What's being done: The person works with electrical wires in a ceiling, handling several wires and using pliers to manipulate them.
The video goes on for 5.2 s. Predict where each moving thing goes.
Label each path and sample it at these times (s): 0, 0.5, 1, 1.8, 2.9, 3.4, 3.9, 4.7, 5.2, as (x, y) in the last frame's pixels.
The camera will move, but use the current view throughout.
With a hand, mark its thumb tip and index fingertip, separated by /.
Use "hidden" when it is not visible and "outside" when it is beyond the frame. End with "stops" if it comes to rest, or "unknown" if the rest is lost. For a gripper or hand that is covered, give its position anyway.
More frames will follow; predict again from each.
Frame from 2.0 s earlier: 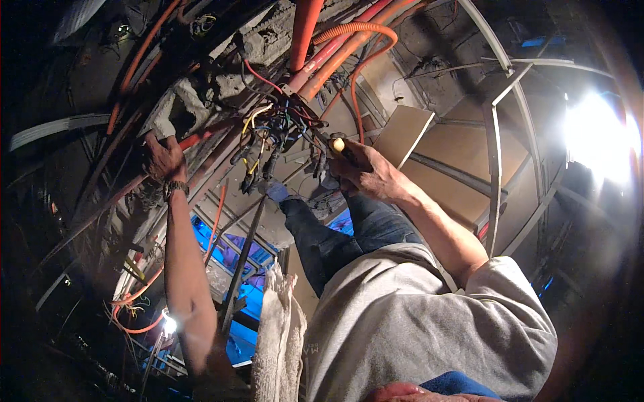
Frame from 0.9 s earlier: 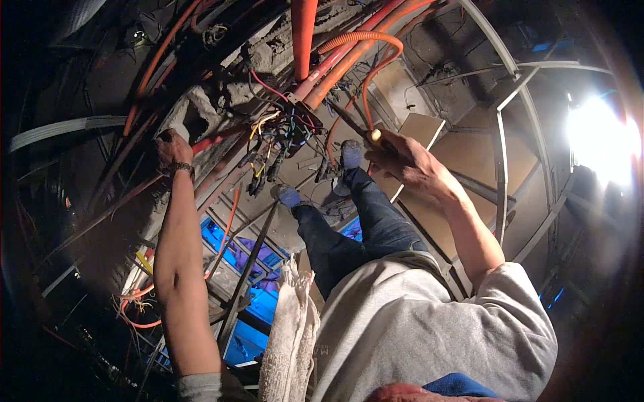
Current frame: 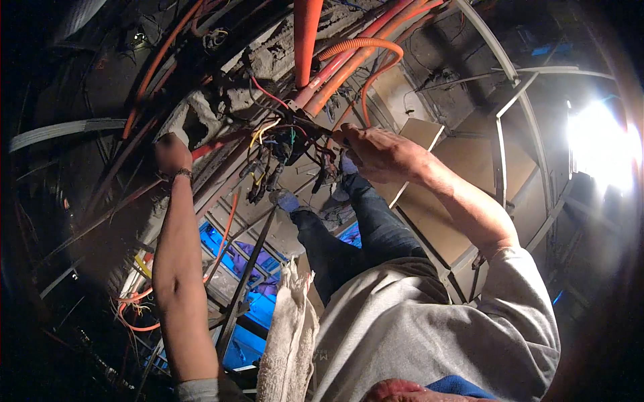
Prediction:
yellow-and-black-handled pliers: (334, 136) (317, 148) (314, 148) (325, 145) (317, 145) (319, 147) (301, 151) (316, 146) (324, 144)
left hand: (153, 150)/(142, 144) (165, 147)/(150, 148) (162, 148)/(149, 152) (165, 142)/(153, 147) (161, 142)/(149, 148) (157, 140)/(149, 147) (152, 157)/(140, 153) (154, 146)/(145, 153) (163, 136)/(153, 144)
right hand: (342, 159)/(328, 140) (326, 163)/(328, 158) (322, 166)/(325, 159) (324, 164)/(328, 159) (322, 167)/(327, 159) (323, 166)/(327, 156) (312, 170)/(312, 160) (319, 168)/(320, 156) (329, 164)/(330, 154)

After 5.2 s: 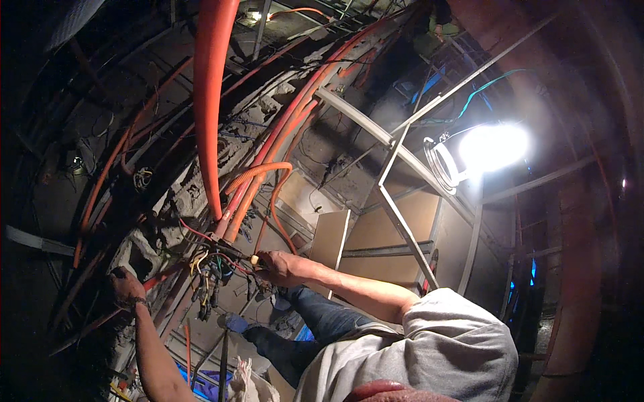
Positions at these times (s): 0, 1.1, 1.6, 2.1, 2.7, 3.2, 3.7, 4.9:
yellow-and-black-handled pliers: (253, 259) (251, 259) (255, 258) (250, 261) (253, 258) (252, 261) (247, 251) (328, 276)
right hand: (260, 274)/(260, 266) (257, 276)/(261, 268) (262, 274)/(263, 267) (255, 277)/(258, 268) (259, 274)/(259, 266) (260, 274)/(264, 269) (258, 267)/(261, 264) (326, 283)/(326, 284)

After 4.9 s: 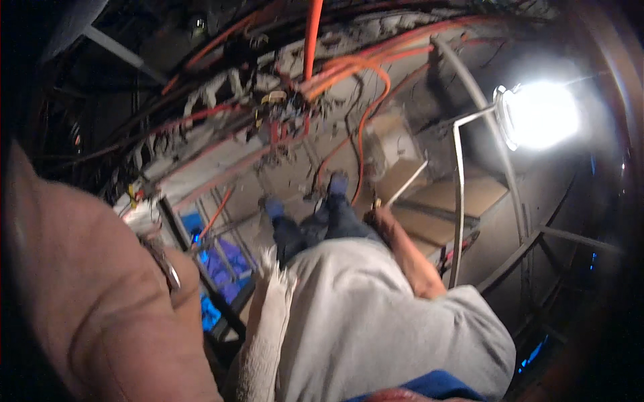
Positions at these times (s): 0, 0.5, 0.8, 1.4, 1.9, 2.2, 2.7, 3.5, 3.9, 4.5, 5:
yellow-and-black-handled pliers: (376, 202) (381, 218) (377, 210) (374, 213) (371, 220) (367, 215) (371, 215) (375, 219) (368, 215) (372, 218) (379, 221)
left hand: (147, 206)/(125, 132) (179, 219)/(153, 165) (176, 249)/(135, 177) (296, 218)/(282, 157) (333, 211)/(327, 164) (338, 227)/(331, 183) (312, 218)/(311, 198) (299, 262)/(301, 240) (378, 299)/(392, 274) (374, 311)/(387, 271) (380, 303)/(392, 271)
right hand: (370, 207)/(370, 208) (375, 215)/(373, 220) (369, 213)/(367, 214) (368, 220)/(367, 221) (363, 227)/(364, 228) (359, 220)/(359, 222) (362, 221)/(364, 223) (369, 224)/(367, 226) (363, 223)/(364, 225) (370, 224)/(367, 227) (372, 228)/(371, 228)

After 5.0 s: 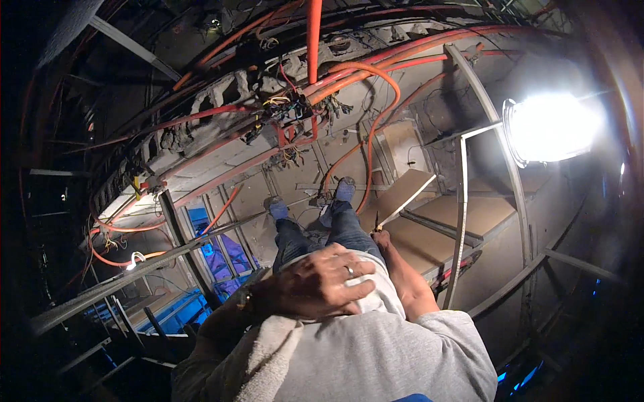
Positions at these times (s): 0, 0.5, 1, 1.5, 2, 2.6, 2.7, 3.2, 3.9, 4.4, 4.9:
yellow-and-black-handled pliers: (377, 228) (372, 225) (372, 226) (366, 223) (365, 222) (362, 222) (363, 223) (364, 222) (385, 230) (363, 215) (360, 200)
left hand: (358, 315)/(372, 284) (359, 318)/(377, 289) (363, 291)/(369, 266) (303, 243)/(302, 231) (316, 245)/(316, 234) (314, 245)/(314, 234) (313, 245)/(314, 234) (318, 245)/(319, 234) (230, 141)/(228, 138) (227, 98)/(225, 98) (237, 100)/(228, 101)
right hand: (370, 235)/(369, 235) (365, 232)/(364, 235) (367, 231)/(367, 234) (359, 227)/(360, 230) (358, 223)/(359, 228) (357, 229)/(355, 231) (354, 230)/(355, 232) (358, 224)/(360, 229) (375, 237)/(378, 240) (355, 224)/(357, 224) (358, 201)/(358, 203)

